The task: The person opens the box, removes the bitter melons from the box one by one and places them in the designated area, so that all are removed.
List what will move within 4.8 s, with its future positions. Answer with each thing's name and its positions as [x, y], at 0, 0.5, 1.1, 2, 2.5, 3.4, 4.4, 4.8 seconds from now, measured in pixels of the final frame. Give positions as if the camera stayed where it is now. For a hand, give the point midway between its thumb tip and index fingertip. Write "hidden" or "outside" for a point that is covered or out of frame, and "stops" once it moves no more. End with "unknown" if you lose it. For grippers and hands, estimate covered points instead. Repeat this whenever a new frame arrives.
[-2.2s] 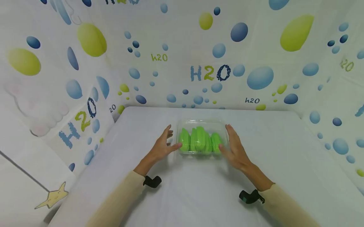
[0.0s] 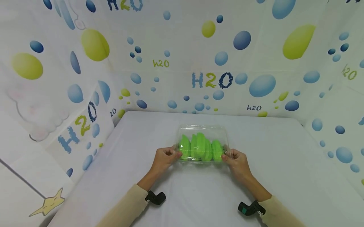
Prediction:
left hand: [174, 156] [174, 156] [174, 149] [172, 143] [172, 147] [172, 156] stops
right hand: [220, 158] [221, 159] [223, 142] [224, 116] [225, 109] [221, 127] [221, 128] [205, 134]

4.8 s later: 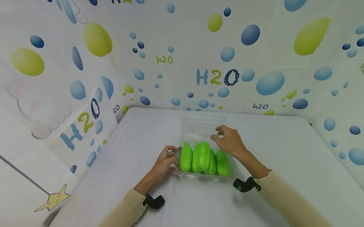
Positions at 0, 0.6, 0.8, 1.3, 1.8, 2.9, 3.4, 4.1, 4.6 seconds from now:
green bitter melon: [204, 156] [203, 157] [204, 157] [203, 157] [203, 156] [205, 150] [211, 148] [222, 143] [232, 138]
left hand: [173, 156] [167, 154] [168, 150] [175, 140] [176, 136] [174, 136] [173, 136] [174, 135] [175, 133]
right hand: [209, 133] [192, 144] [191, 146] [191, 145] [190, 145] [194, 137] [201, 136] [214, 133] [225, 128]

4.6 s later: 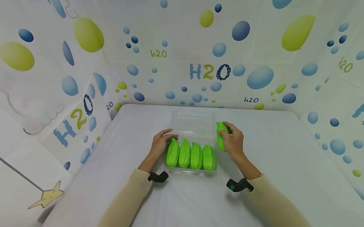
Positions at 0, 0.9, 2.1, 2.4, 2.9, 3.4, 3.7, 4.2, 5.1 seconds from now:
right hand: [217, 126] [221, 131] [221, 132] [219, 133] [219, 133] [217, 130] [213, 129] [204, 131] [191, 137]

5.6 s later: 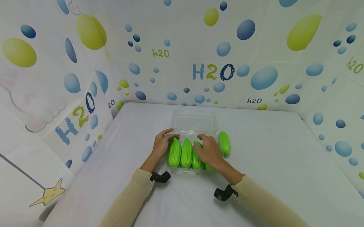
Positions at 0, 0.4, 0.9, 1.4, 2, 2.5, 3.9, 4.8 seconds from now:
green bitter melon: [198, 156] [197, 156] [197, 156] [197, 156] [198, 153] [196, 149] [211, 137] [224, 134]
right hand: [192, 140] [191, 142] [191, 149] [191, 146] [190, 140] [189, 136] [206, 125] [220, 122]

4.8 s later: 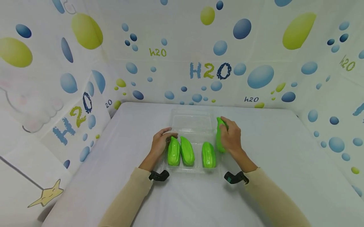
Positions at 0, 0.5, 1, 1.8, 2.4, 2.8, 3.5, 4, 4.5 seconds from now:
green bitter melon: [221, 132] [229, 132] [232, 135] [232, 138] stops
right hand: [218, 120] [225, 121] [229, 123] [228, 126] [228, 129] [229, 127] [223, 123] [211, 125] [205, 129]

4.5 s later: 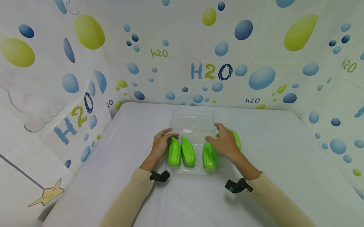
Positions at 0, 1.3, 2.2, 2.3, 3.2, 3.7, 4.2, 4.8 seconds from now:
green bitter melon: [210, 156] [208, 157] [202, 156] [202, 156] [202, 153] [198, 148] [204, 138] [212, 133]
right hand: [206, 130] [197, 141] [194, 147] [194, 148] [195, 144] [190, 138] [195, 131] [203, 127]

